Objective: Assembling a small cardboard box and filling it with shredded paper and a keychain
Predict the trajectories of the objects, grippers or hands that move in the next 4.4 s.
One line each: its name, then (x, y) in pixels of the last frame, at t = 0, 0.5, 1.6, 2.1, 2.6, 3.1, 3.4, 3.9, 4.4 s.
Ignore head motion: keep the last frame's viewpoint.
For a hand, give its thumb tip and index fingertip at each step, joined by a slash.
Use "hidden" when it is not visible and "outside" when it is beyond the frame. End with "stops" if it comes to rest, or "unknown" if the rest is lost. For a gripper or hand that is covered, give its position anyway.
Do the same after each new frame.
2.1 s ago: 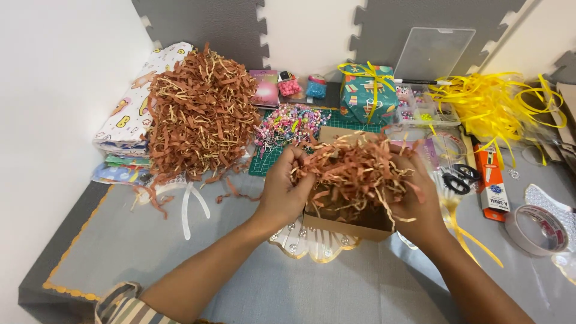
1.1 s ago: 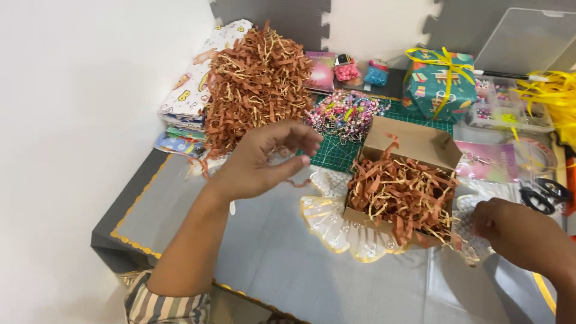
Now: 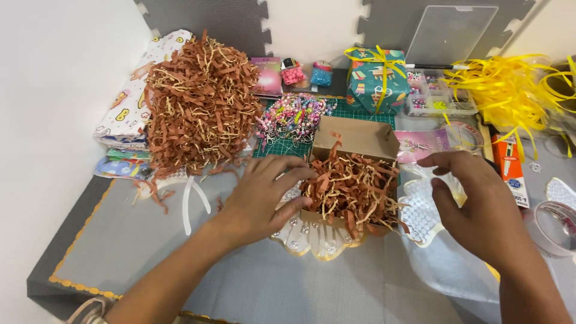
small brown cardboard box: (353, 176) (353, 176) (355, 215) (361, 225) (361, 225) (361, 225) (361, 225) (357, 199) (346, 193)
handful of brown shredded paper: (354, 190) (353, 189) (351, 241) (362, 198) (363, 186) (362, 184) (359, 211) (361, 206) (353, 197)
curly brown paper strip: (220, 203) (220, 190) (211, 184) stops
thin cream paper strand: hidden hidden hidden hidden hidden (362, 305) (362, 305) (355, 299) (351, 295)
left hand: (311, 200)/(314, 177) (229, 190)/(226, 185) (340, 244)/(341, 218) (319, 200)/(333, 183) (340, 203)/(333, 183) (302, 181)/(291, 181) (345, 238)/(361, 198) (316, 232)/(331, 206) (320, 212)/(328, 194)
right hand: (440, 186)/(425, 164) (416, 204)/(410, 202) (362, 263)/(353, 206) (405, 211)/(389, 185) (394, 220)/(399, 190) (407, 208)/(410, 188) (379, 257)/(367, 192) outside (358, 290)/(354, 297)

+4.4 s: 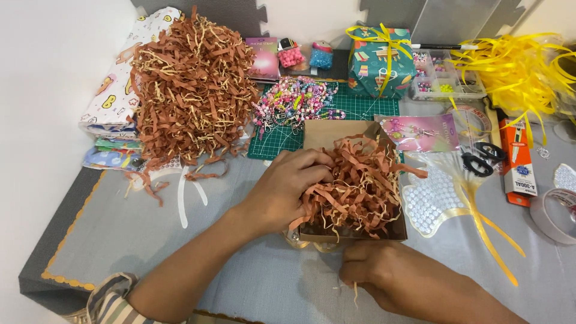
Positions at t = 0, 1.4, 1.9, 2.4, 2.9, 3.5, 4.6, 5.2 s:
small brown cardboard box: (351, 185) (368, 182) stops
handful of brown shredded paper: (356, 187) (352, 182) (346, 184) (343, 172) (340, 177) (357, 183) (360, 196) (356, 210)
left hand: (322, 203)/(330, 184) (299, 167)/(315, 156) (345, 216)/(339, 149) (302, 171)/(311, 143) (302, 170)/(310, 152) (337, 221)/(344, 185) (298, 182)/(322, 163) (361, 264)/(350, 214)
right hand: (361, 283)/(358, 291) (406, 176)/(406, 161) (362, 215)/(361, 181) (414, 165)/(419, 158) (382, 199)/(393, 170) (387, 203)/(395, 190) (407, 199)/(402, 180) (380, 232)/(365, 216)

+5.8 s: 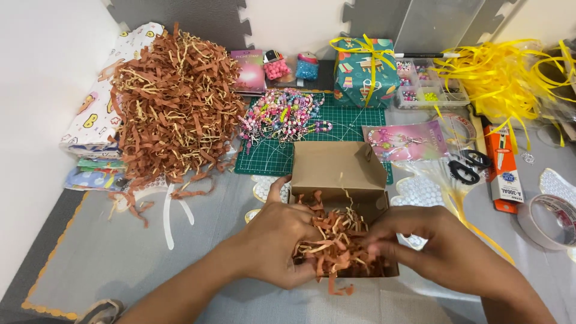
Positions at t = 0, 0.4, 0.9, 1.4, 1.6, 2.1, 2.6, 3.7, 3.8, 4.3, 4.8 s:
handful of brown shredded paper: (340, 241) (338, 225) (344, 228) (338, 223) (332, 222) (328, 204) (353, 205) (341, 243) (339, 238) (333, 224) (333, 225)
left hand: (312, 264)/(307, 257) (320, 208)/(319, 201) (302, 232)/(319, 217) (309, 226)/(311, 206) (293, 199)/(301, 180) (267, 187)/(277, 170) (342, 246)/(325, 202) (307, 279)/(335, 209) (308, 284)/(337, 206) (319, 224)/(299, 220) (305, 195)/(307, 183)
right hand: (370, 251)/(366, 251) (344, 245)/(352, 179) (379, 220)/(359, 202) (373, 216)/(363, 207) (363, 217)/(364, 210) (371, 213)/(375, 186) (406, 233)/(379, 196) (361, 268)/(350, 206) (376, 282)/(349, 204) (360, 224)/(367, 222) (365, 205)/(367, 181)

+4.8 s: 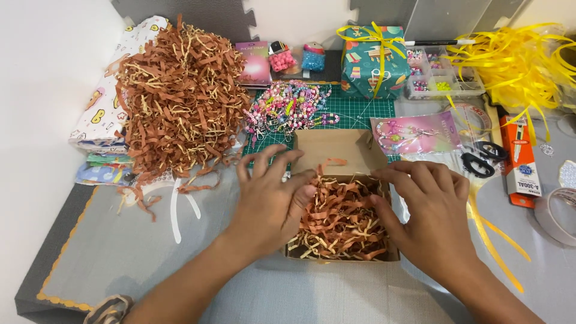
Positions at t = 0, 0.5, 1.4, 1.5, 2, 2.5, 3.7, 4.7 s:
small brown cardboard box: (341, 198) (341, 198) (341, 198) (341, 198) (341, 198) (341, 198) (341, 198) (337, 166)
handful of brown shredded paper: (340, 220) (330, 224) (343, 220) (344, 216) (352, 217) (337, 222) (344, 214) (339, 182)
left hand: (312, 189)/(314, 177) (309, 195)/(312, 189) (306, 224)/(304, 220) (297, 219)/(297, 212) (331, 231)/(327, 216) (321, 216)/(306, 216) (333, 215)/(322, 217) (297, 165)/(275, 129)
right hand: (373, 199)/(376, 175) (347, 233)/(331, 205) (374, 210)/(367, 204) (392, 197)/(389, 191) (388, 225)/(381, 209) (362, 228)/(379, 242) (354, 218)/(358, 182) (381, 180)/(388, 164)

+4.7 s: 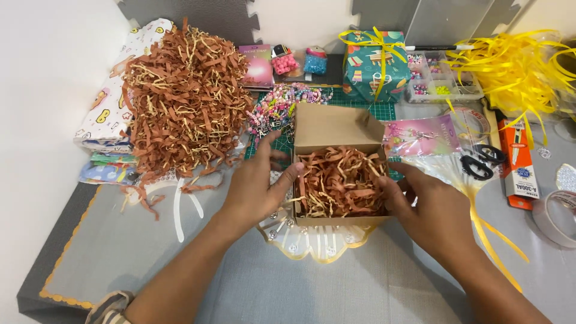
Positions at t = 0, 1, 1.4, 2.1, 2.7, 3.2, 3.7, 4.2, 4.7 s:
handful of brown shredded paper: (341, 184) (344, 195) (347, 189) (343, 190) (337, 188) (339, 190) (333, 192) (341, 191) (340, 191)
left hand: (301, 166)/(279, 131) (325, 206)/(329, 198) (335, 218)/(327, 175) (314, 189)/(321, 174) (336, 214)/(327, 194) (311, 186)/(325, 176) (288, 173)/(293, 164) (291, 208)/(281, 211) (323, 211)/(330, 198)
right hand: (383, 181)/(390, 166) (372, 194)/(372, 186) (375, 173)/(368, 154) (373, 183)/(372, 175) (352, 207)/(358, 208) (371, 187)/(378, 190) (336, 248)/(344, 223) (406, 193)/(369, 192) (358, 213)/(347, 190)

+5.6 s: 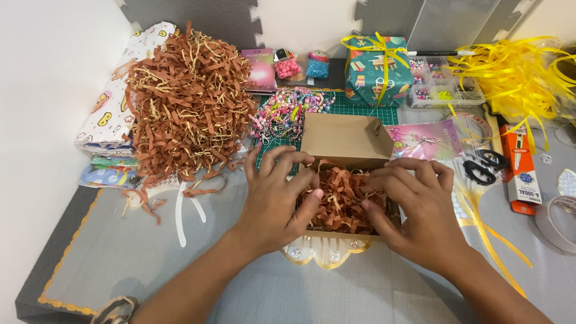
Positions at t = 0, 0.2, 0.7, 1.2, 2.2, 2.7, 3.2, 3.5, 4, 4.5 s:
beaded keychain in pink packet: (423, 140) (423, 140) (423, 140) (423, 140) (423, 140) (427, 140) (448, 148) (408, 244) (346, 236) (339, 233)
left hand: (317, 191)/(312, 187) (334, 214)/(328, 211) (335, 218)/(322, 190) (327, 208)/(328, 184) (316, 187)/(309, 155) (315, 193)/(312, 160) (315, 200)/(315, 167) (343, 247)/(332, 182) (343, 223)/(343, 224) (326, 204)/(335, 197)
right hand: (365, 202)/(363, 187) (358, 214)/(347, 215) (381, 189)/(374, 167) (349, 240)/(336, 210) (445, 148)/(467, 141) (466, 144)/(475, 140) (505, 130)/(507, 134) (501, 214)/(511, 208) (403, 221)/(386, 179) (363, 220)/(359, 203)

